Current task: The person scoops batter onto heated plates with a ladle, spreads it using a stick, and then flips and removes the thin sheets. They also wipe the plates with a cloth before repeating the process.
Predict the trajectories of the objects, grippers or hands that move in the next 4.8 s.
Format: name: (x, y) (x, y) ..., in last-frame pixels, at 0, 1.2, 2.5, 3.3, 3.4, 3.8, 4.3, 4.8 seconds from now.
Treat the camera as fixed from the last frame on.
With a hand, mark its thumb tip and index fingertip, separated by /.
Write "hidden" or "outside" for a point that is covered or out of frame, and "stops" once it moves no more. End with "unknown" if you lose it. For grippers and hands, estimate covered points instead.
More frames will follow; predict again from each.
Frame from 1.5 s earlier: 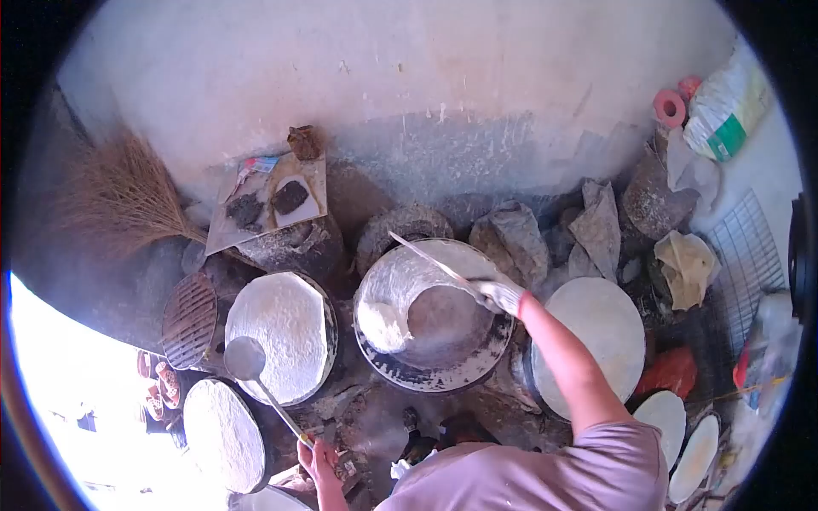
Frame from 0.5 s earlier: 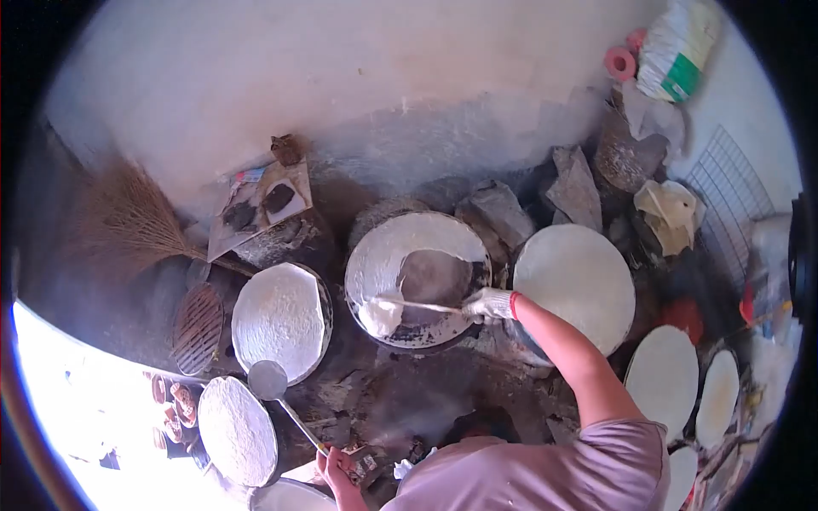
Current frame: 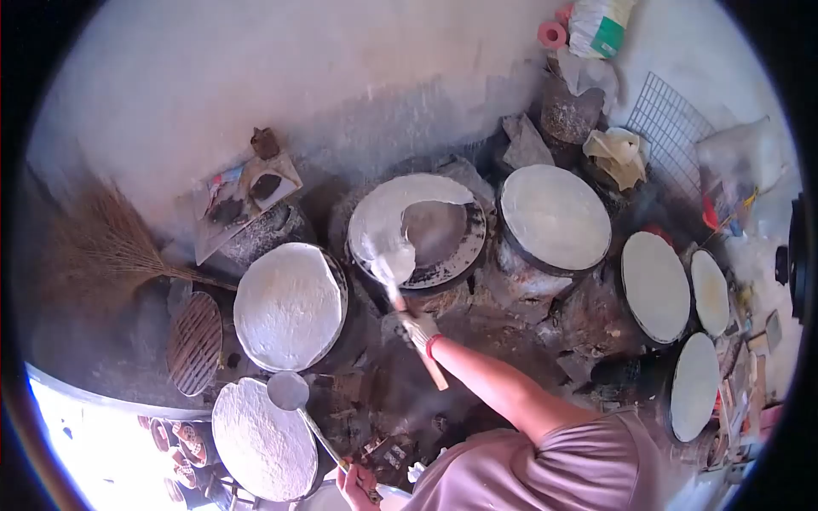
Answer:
long-handled metal ladle: (313, 428) (392, 379) (391, 340) (403, 331) (406, 328) (433, 329) (425, 294) (417, 273)
flat wooden spreading stick: (406, 317) (495, 268) (491, 244) (467, 234) (471, 220) (469, 210) (472, 241) (494, 249)
left hand: (351, 463)/(354, 464) (431, 421)/(431, 421) (415, 386)/(423, 388) (426, 376)/(427, 376) (433, 374)/(433, 372) (445, 361)/(456, 369) (449, 324)/(450, 333) (441, 305)/(444, 315)
right hand: (392, 323)/(391, 325) (497, 277)/(497, 285) (487, 245)/(482, 242) (473, 237)/(469, 235) (477, 226)/(474, 223) (471, 213)/(470, 213) (489, 242)/(488, 247) (496, 250)/(490, 253)

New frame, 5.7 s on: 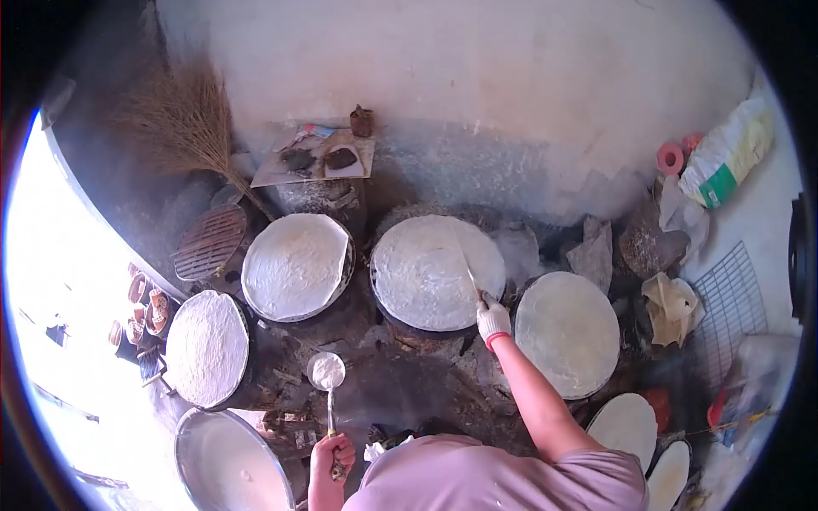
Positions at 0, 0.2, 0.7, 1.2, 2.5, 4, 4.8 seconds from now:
long-handled metal ladle: (330, 409) (324, 411) (311, 423) (207, 439) (179, 457) (176, 424) (173, 415)
flat wooden spreading stick: (478, 293) (472, 300) (404, 361) (315, 343) (199, 275) (270, 232) (344, 243)
thin round pancake sheet: (207, 349) (207, 349) (207, 349) (207, 349) (186, 343) (232, 280) (286, 262)
thin round pancake sheet: (295, 267) (295, 267) (295, 267) (295, 267) (295, 267) (295, 267) (223, 231)
left hand: (340, 435)/(337, 441) (335, 438)/(332, 444) (320, 450)/(319, 456) (225, 461)/(226, 462) (192, 474)/(192, 473) (189, 442)/(190, 447) (186, 433)/(187, 438)
right hand: (480, 301)/(481, 302) (478, 311)/(482, 305) (424, 379)/(423, 365) (314, 367)/(321, 371) (202, 299)/(207, 300) (264, 258)/(270, 261) (331, 250)/(337, 251)

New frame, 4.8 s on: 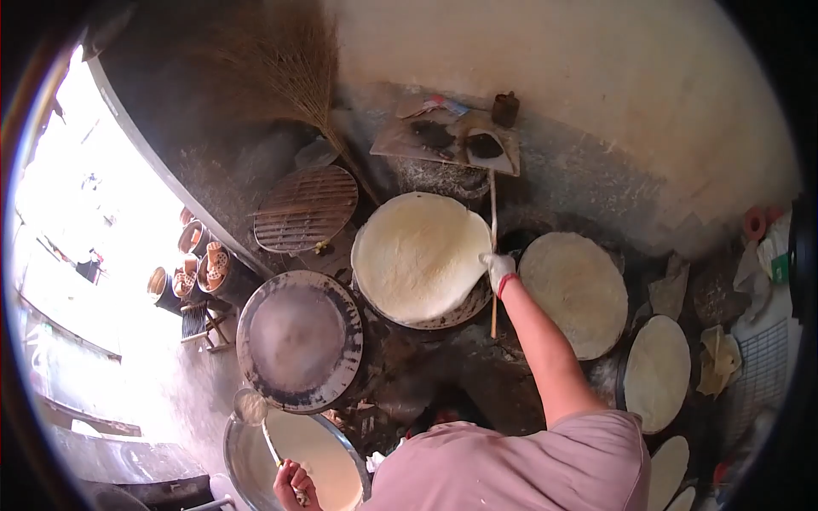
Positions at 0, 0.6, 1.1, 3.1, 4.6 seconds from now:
long-handled metal ladle: (270, 442) (259, 471) (258, 462) (299, 467) outside
flat wooden spreading stick: (493, 249) (328, 152) (242, 142) (331, 455) outside
thin round pancake sheet: (421, 257) (334, 238) (287, 189) (301, 212) (301, 212)
thin round pancake sheet: (374, 214) (290, 154) (236, 169) hidden hidden
dark greasy wiping cloth: (432, 134) hidden hidden (423, 157) (332, 310)
left hand: (287, 463)/(292, 472) (278, 490)/(280, 499) (278, 476)/(281, 483) (313, 488)/(318, 485) outside
right hand: (479, 255)/(482, 255) (335, 201)/(337, 190) (269, 152)/(270, 146) (420, 160)/(425, 132) (321, 339)/(323, 329)

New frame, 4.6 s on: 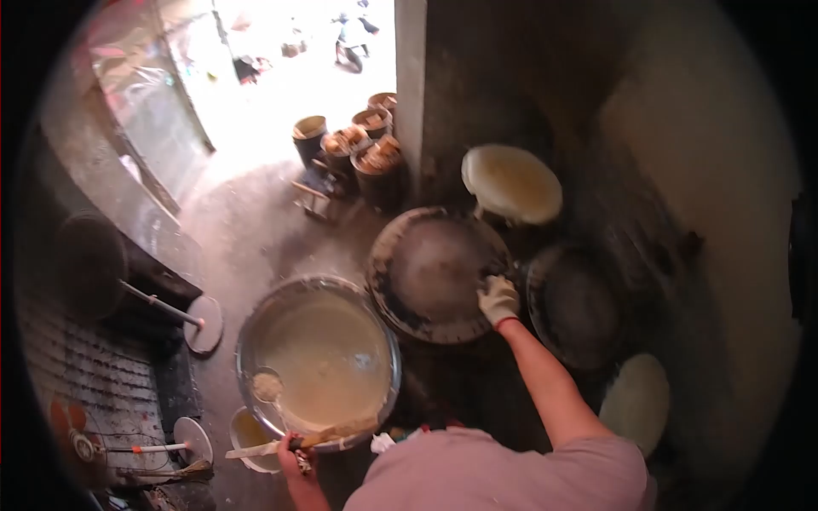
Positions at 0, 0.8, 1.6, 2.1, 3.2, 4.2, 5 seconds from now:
long-handled metal ladle: (281, 416) (291, 404) (298, 427) (302, 390) (293, 391) (373, 361) (365, 367)
flat wooden spreading stick: (302, 442) (315, 431) (325, 452) (321, 422) (309, 425) (380, 403) (392, 413)
dark greasy wiping cloth: (492, 276) (437, 315) (456, 206) (470, 235) (445, 339) (628, 289) (627, 293)
left hand: (288, 431)/(292, 436) (295, 422)/(302, 423) (304, 446)/(315, 447) (302, 415)/(309, 417) (292, 412)/(297, 423) (363, 392)/(370, 400) (353, 403)/(366, 411)
right hand: (481, 291)/(490, 285) (443, 336)/(435, 327) (451, 213)/(453, 210) (466, 256)/(468, 253) (451, 352)/(454, 343) (621, 293)/(627, 292) (617, 288)/(624, 290)

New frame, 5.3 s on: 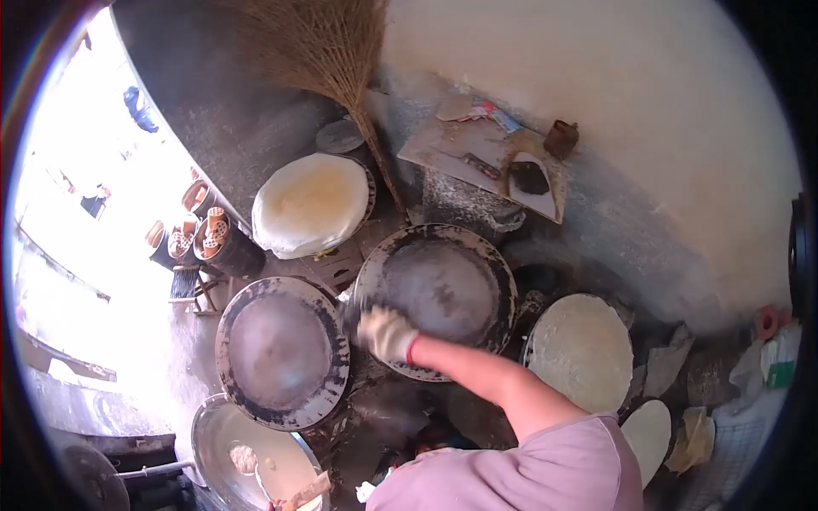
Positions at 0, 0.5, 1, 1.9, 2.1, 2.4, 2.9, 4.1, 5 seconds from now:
long-handled metal ladle: (259, 483) (262, 454) (262, 476) outside outside outside (251, 490) outside (475, 315)
flat wooden spreading stick: (297, 498) (297, 479) (291, 503) outside outside (232, 468) (247, 455) (223, 502) (516, 364)
dark greasy wiping cloth: (362, 319) (405, 379) hidden hidden hidden hidden hidden hidden (483, 135)
left hand: (269, 507)/(277, 505) (266, 479)/(276, 476) unknown
right hand: (380, 336)/(377, 327) (437, 388)/(436, 379) unknown

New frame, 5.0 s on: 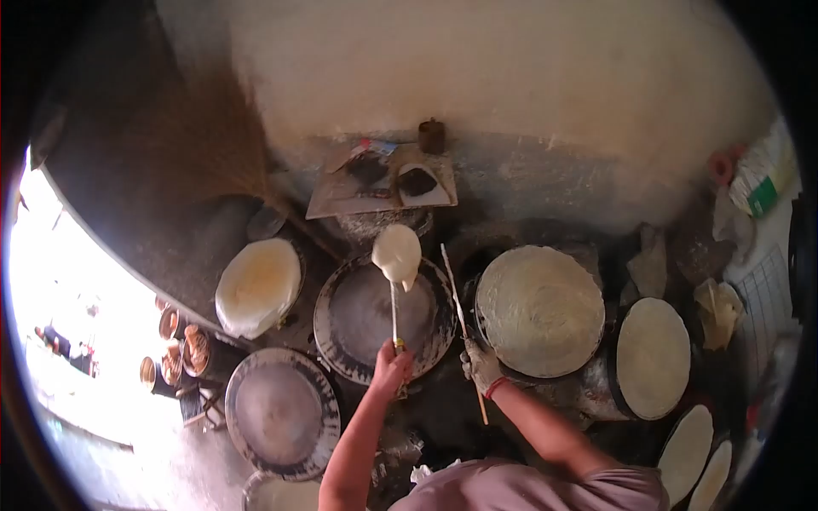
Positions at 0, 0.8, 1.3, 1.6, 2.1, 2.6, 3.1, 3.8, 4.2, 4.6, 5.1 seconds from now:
long-handled metal ladle: (394, 304) (353, 291) (325, 306) (307, 337) (281, 351) (290, 380) (339, 387) (378, 401) (338, 418) (256, 482) (276, 505)
flat wooden spreading stick: (464, 332) (410, 329) (427, 328) (420, 325) (378, 311) (391, 323) (423, 311) (433, 314) (444, 376) (384, 411) (382, 416)
left hand: (410, 353)/(405, 349) (342, 332)/(336, 321) (301, 355)/(303, 331) (290, 388)/(289, 363) (301, 400)/(300, 400) (325, 413)/(323, 414) (371, 431)/(361, 430) (406, 454)/(396, 452) (364, 477)/(352, 470) outside outside
right hand: (464, 347)/(460, 341) (411, 333)/(410, 329) (419, 325)/(415, 322) (411, 324)/(410, 321) (392, 319)/(392, 316) (407, 320)/(407, 323) (437, 306)/(437, 311) (439, 318)/(436, 320) (446, 391)/(442, 394) (374, 412)/(378, 413) (384, 413)/(390, 415)

